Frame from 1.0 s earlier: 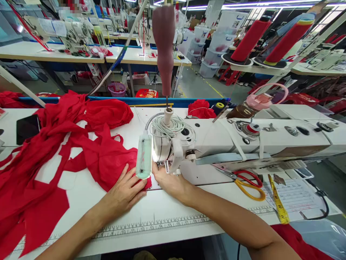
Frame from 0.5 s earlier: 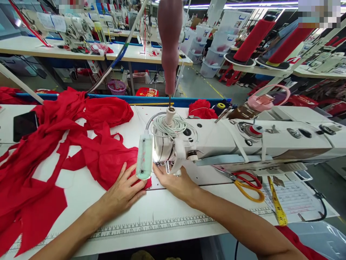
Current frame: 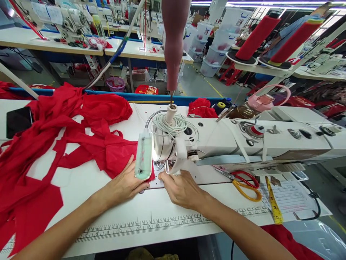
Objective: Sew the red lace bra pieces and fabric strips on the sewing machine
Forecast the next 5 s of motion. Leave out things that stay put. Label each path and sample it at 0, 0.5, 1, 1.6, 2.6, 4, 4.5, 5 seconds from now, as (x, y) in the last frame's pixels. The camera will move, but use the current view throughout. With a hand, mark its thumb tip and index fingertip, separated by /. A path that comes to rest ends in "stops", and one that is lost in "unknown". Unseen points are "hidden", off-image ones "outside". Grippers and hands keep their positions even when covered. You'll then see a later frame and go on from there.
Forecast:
red lace bra: (116, 155) (119, 150) (119, 149) (118, 149) (117, 152) (117, 149) (116, 148) (115, 146)
left hand: (147, 182)/(151, 176) (146, 174)/(154, 172) (149, 174)/(152, 175) (151, 172)/(152, 175) (144, 173)/(154, 174) (148, 166)/(151, 171) unknown
right hand: (167, 178)/(160, 177) (168, 179)/(154, 169) (168, 180)/(156, 170) (168, 182)/(156, 170) (165, 172)/(157, 171) (164, 173)/(166, 179) (171, 172)/(172, 180) (176, 166)/(171, 168)

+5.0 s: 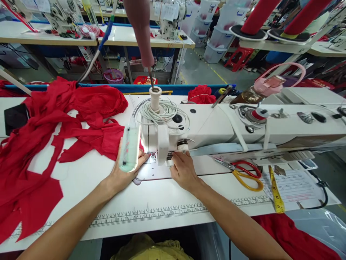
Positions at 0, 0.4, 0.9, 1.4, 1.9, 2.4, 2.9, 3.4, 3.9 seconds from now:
red lace bra: (108, 140) (108, 139) (82, 177) (133, 224) (148, 185) stops
left hand: (140, 161)/(150, 158) (141, 157)/(140, 158) (85, 176)/(96, 172) (90, 212)/(100, 209) (140, 186)/(149, 177) (144, 183)/(148, 178) (137, 184)/(149, 175) stops
right hand: (171, 158)/(166, 160) (164, 160)/(165, 167) (115, 207)/(114, 203) (167, 218)/(159, 215) (163, 188)/(152, 180) (151, 179)/(150, 174) (152, 180)/(153, 170) stops

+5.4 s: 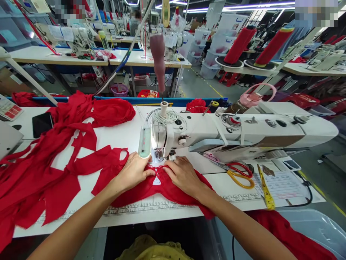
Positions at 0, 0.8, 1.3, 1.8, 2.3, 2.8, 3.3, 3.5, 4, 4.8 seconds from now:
red lace bra: (156, 182) (125, 208) (122, 211) (86, 185) (120, 184) (118, 198) (120, 205) (118, 206) (118, 205) (124, 150)
scissors with red and yellow handles: (234, 171) (234, 171) (234, 171) (234, 171) (234, 171) (234, 172) (171, 188) (162, 189) (164, 192) (215, 173)
left hand: (154, 170)/(151, 166) (128, 173)/(132, 174) (132, 180)/(137, 181) (111, 153)/(106, 156) (138, 167)/(136, 171) (146, 168)/(143, 174) (146, 172)/(143, 178) (142, 172)/(141, 177) (145, 173)/(143, 179) (145, 160)/(149, 161)
right hand: (165, 165)/(165, 167) (145, 182)/(137, 178) (141, 179)/(144, 183) (111, 167)/(121, 170) (209, 172)/(200, 165) (242, 177)/(236, 174) (163, 196)/(171, 186) (153, 195)/(164, 188) (154, 194)/(173, 197) (215, 172)/(215, 170)

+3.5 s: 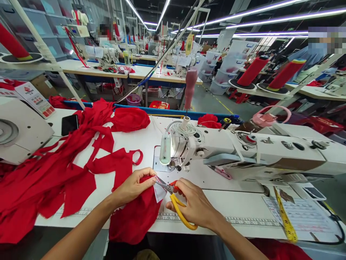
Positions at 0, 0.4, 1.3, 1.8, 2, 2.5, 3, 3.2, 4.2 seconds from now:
red lace bra: (135, 207) (135, 207) (142, 154) (138, 156) (138, 156) (139, 151) stops
scissors with red and yellow handles: (175, 198) (177, 201) (228, 190) stops
left hand: (159, 177)/(157, 182) (162, 179)/(158, 185) (160, 167)/(163, 168) (163, 176)/(164, 179) (160, 174)/(164, 174) (162, 171)/(168, 169) (159, 170)/(167, 165) (159, 172)/(167, 168) (159, 172)/(167, 171)
right hand: (166, 202)/(177, 197) (167, 201)/(186, 208) (228, 189)/(228, 187) (170, 181)/(167, 180) (173, 180)/(167, 177) (174, 175)/(170, 168) (171, 174)/(170, 166) (172, 176)/(170, 167) (175, 176)/(170, 169)

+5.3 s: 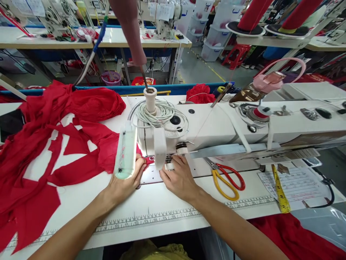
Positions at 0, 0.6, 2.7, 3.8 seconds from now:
red lace bra: (106, 149) (108, 150) hidden (144, 213)
right hand: (163, 166)/(165, 174) (160, 161)/(155, 165) (169, 162)/(165, 164) (206, 180)/(197, 180)

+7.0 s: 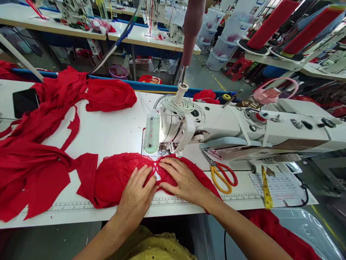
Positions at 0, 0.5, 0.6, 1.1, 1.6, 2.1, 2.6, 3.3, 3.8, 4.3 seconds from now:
red lace bra: (155, 177) (155, 180) (155, 180) (154, 178) (155, 178) (154, 178) (154, 179) (148, 178) (152, 179) (153, 182)
left hand: (155, 184)/(156, 178) (147, 184)/(155, 176) (148, 182)/(155, 176) (149, 182)/(150, 160) (148, 187)/(150, 159) (148, 187)/(150, 160) (148, 188)/(150, 160) (154, 207)/(154, 189) (130, 216)/(136, 205) (142, 188)/(152, 181)
right hand: (159, 185)/(156, 165) (171, 175)/(161, 174) (164, 178)/(155, 174) (160, 190)/(155, 163) (164, 197)/(156, 164) (164, 198)/(156, 163) (165, 198)/(155, 164) (149, 176)/(153, 181) (163, 178)/(156, 180) (167, 175)/(157, 173)

